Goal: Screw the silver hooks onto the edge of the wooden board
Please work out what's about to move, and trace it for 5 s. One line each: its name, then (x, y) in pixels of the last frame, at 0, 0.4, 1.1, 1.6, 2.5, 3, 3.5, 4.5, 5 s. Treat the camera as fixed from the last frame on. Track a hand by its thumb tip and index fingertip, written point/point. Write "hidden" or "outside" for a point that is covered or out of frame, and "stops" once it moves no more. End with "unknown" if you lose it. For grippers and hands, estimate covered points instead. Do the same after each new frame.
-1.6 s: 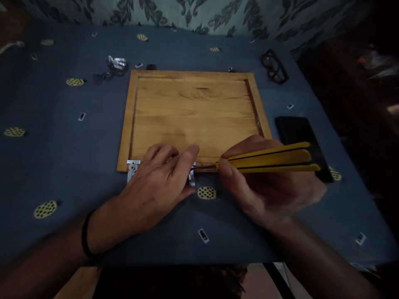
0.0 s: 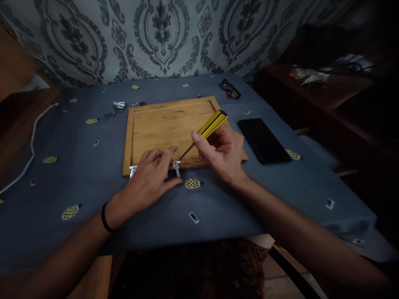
yellow and black screwdriver: (207, 131) (201, 138) (209, 141) (207, 142) (189, 140) (197, 152) (202, 140) (193, 147) (196, 150)
right hand: (188, 135)/(199, 143) (188, 142)/(195, 150) (189, 149)/(194, 154) (184, 152)/(191, 155) (182, 150)/(173, 138) (175, 166)/(180, 153) (194, 141)/(189, 140) (182, 157)/(173, 149) (181, 159)/(175, 149)

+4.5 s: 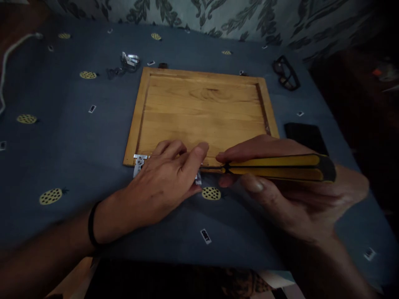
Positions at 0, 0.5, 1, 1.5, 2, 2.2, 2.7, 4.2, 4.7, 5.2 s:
yellow and black screwdriver: (271, 169) (268, 172) (288, 162) (310, 151) (295, 151) (290, 151) (323, 150) (311, 162) (293, 160) (298, 166)

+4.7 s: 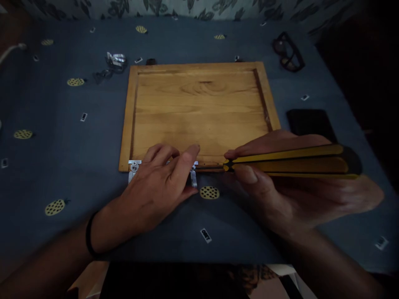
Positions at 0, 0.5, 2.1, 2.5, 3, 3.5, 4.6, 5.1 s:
yellow and black screwdriver: (282, 164) (289, 168) (310, 158) (294, 153) (270, 155) (333, 136) (281, 145) (253, 154)
left hand: (193, 176)/(201, 150) (192, 176)/(200, 150) (193, 178)/(200, 149) (192, 179)/(202, 151) (194, 183)/(201, 155) (169, 153)/(172, 131) (184, 191)/(188, 151) (180, 187)/(186, 151)
right hand: (218, 162)/(231, 173) (233, 164)/(232, 152) (247, 153)/(257, 163) (233, 147)/(247, 171) (221, 156)/(245, 169) (274, 126)/(273, 140) (262, 147)/(247, 148) (226, 154)/(230, 160)

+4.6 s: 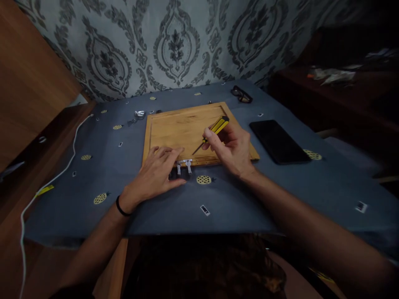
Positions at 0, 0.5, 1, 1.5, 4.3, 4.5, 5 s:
yellow and black screwdriver: (214, 131) (206, 137) (205, 139) (206, 137) (214, 135) stops
left hand: (186, 179)/(184, 150) (184, 178)/(183, 151) (185, 179)/(184, 152) (186, 182)/(182, 150) (135, 125)/(130, 122) (133, 127)/(129, 124) (139, 118)/(136, 114)
right hand: (202, 131)/(207, 138) (195, 139)/(199, 144) (193, 140)/(198, 144) (194, 140)/(197, 143) (218, 126)/(210, 127) (218, 125)/(212, 130) (219, 124)/(213, 129)

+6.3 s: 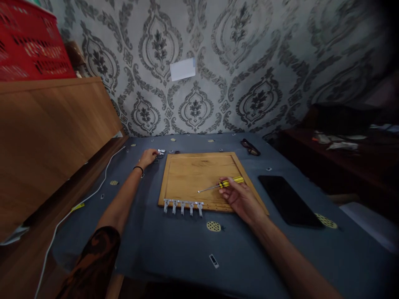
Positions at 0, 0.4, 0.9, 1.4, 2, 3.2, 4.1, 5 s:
yellow and black screwdriver: (224, 184) (224, 184) (225, 183) (225, 183) (225, 184) (233, 193) (234, 225) (229, 227)
silver metal hook: hidden hidden hidden hidden (150, 160) (205, 188) (213, 211) (209, 209)
left hand: (160, 155)/(158, 152) (163, 154)/(161, 151) (164, 155)/(163, 151) (158, 151)/(156, 147) (154, 160)/(152, 157) (201, 189)/(202, 184) (202, 197)/(202, 194) (212, 222)/(213, 202)
right hand: (226, 178)/(223, 180) (226, 178)/(224, 181) (228, 178)/(223, 178) (227, 177)/(225, 181) (226, 178)/(223, 179) (221, 193)/(216, 188) (213, 216)/(218, 219) (209, 213)/(213, 218)

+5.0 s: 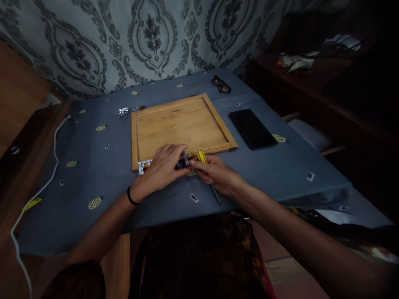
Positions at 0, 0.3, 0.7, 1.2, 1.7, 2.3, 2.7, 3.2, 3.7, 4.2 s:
yellow and black screwdriver: (206, 168) (206, 168) (212, 165) (227, 123) (216, 130) (218, 129) (218, 129) (217, 130) (217, 133) (218, 136)
right hand: (186, 161)/(191, 165) (185, 163)/(190, 165) (192, 158)/(195, 165) (223, 101)/(211, 125) (218, 114)/(206, 134) (216, 117)/(207, 136) (214, 118)/(207, 139) (208, 121)/(205, 139) (205, 124)/(205, 140) (205, 129)/(206, 141)

